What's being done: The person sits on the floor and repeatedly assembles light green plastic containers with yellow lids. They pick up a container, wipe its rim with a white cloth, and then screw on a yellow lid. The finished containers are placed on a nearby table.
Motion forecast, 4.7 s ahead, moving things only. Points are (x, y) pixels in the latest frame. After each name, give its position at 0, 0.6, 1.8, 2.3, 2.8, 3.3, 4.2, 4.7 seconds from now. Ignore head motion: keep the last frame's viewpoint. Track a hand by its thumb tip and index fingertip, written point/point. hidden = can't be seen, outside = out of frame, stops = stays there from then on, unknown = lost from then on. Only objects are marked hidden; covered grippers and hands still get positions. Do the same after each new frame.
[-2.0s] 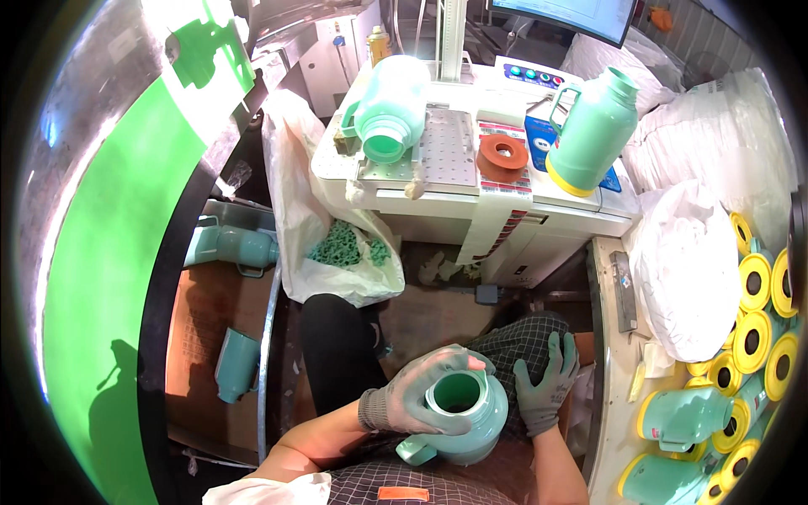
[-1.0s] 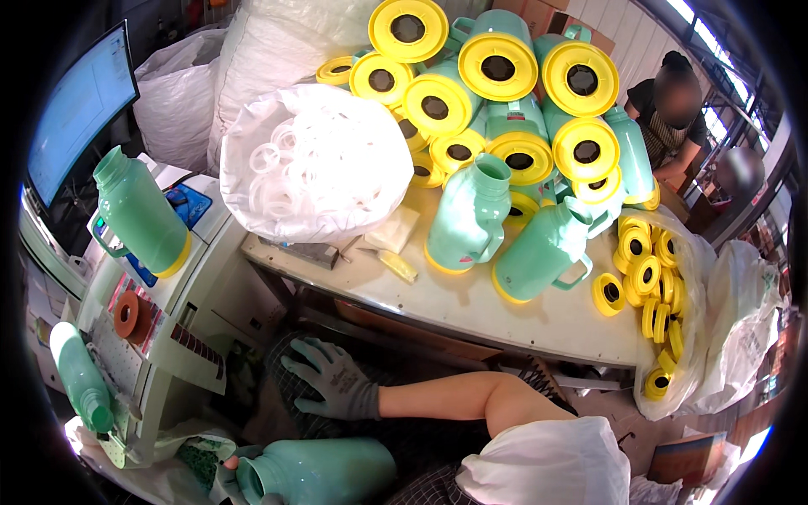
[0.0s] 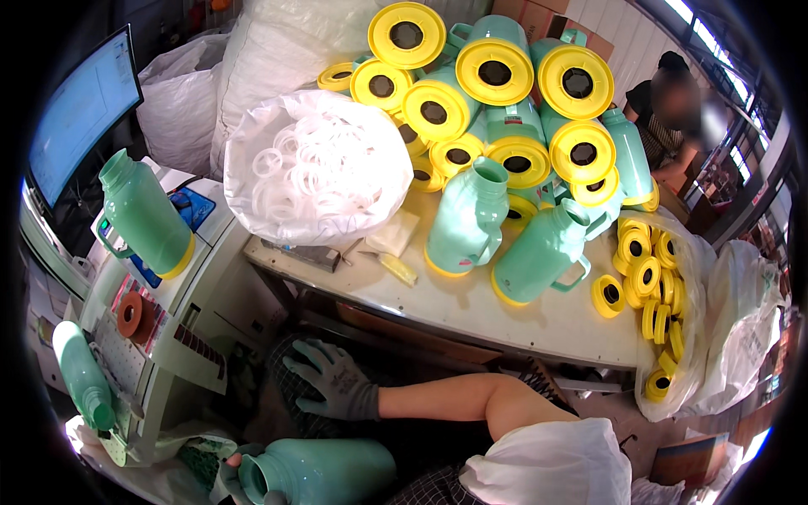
light green plastic flask with handle: (321, 472) (319, 476) (302, 490) (306, 499) (202, 363) (109, 310) (76, 374) (72, 385)
light green plastic flask with handle: (82, 371) (82, 371) (82, 371) (82, 371) (76, 370) hidden outside outside
left hand: (277, 495)/(232, 453) (272, 501)/(231, 459) (309, 481)/(258, 450) (293, 481)/(225, 459) (119, 408)/(96, 381) unknown
right hand: (303, 403)/(288, 358) (301, 404)/(286, 359) (318, 389)/(300, 349) (301, 488)/(244, 442) (225, 338)/(231, 243) (156, 340)/(159, 281) (109, 410)/(91, 380) (108, 423)/(89, 383)

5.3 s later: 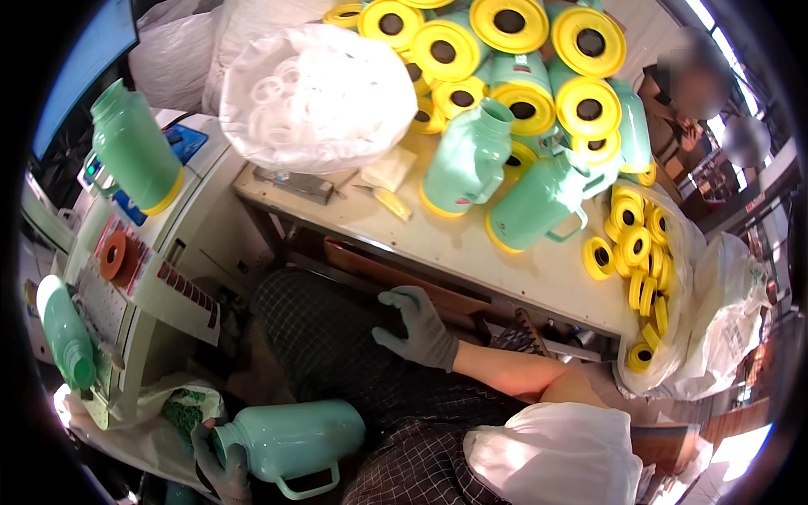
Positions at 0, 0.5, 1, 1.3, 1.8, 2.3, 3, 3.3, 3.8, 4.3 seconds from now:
light green plastic flask with handle: (293, 439) (301, 432) (249, 391) (266, 388) (288, 383) (255, 407) (281, 341) (267, 263) (373, 201) (331, 15)
round yellow lid with black center: (598, 258) (593, 255) (361, 307) (324, 337) (237, 368) (248, 350) (324, 244) (387, 257) (498, 237) (404, 55)
left hand: (229, 450)/(209, 420) (246, 433)/(219, 404) (188, 440)/(194, 425) (220, 450)/(223, 430) (244, 433)/(253, 415) (232, 458)/(223, 452) (281, 469)/(179, 467) (246, 429)/(205, 411) (276, 387)/(258, 378) (296, 392)/(281, 383)
right hand: (384, 328)/(393, 295) (571, 266)/(579, 266) (381, 293)/(383, 277) (353, 347)/(342, 316) (322, 370)/(291, 315) (310, 334)/(291, 311) (339, 270)/(331, 242) (375, 211)/(341, 206) (492, 187)/(459, 173) (391, 33)/(401, 58)

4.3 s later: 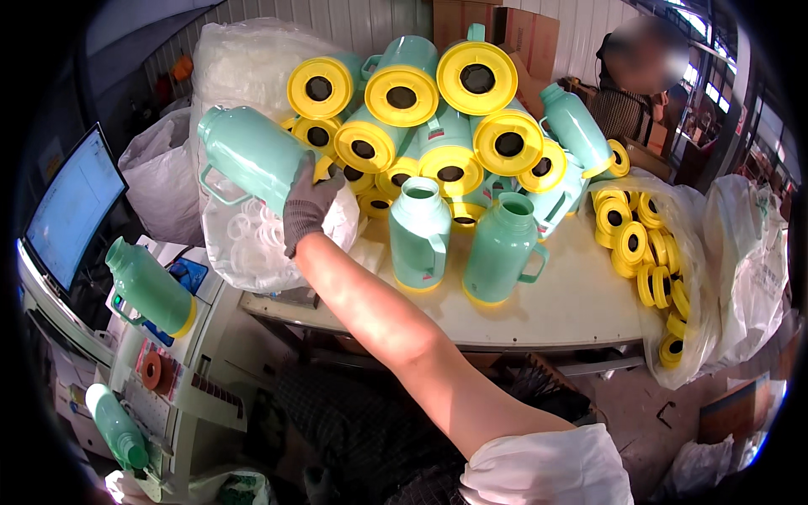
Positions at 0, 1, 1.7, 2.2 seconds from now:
light green plastic flask with handle: (256, 154) (252, 180) stops
round yellow lid with black center: (322, 170) (296, 207) (296, 207) hidden
left hand: (332, 468)/(320, 463) (238, 480)/(207, 483) outside outside
right hand: (306, 154)/(329, 167) (293, 395)/(277, 360) (302, 413)/(289, 397) (293, 425)/(284, 414)

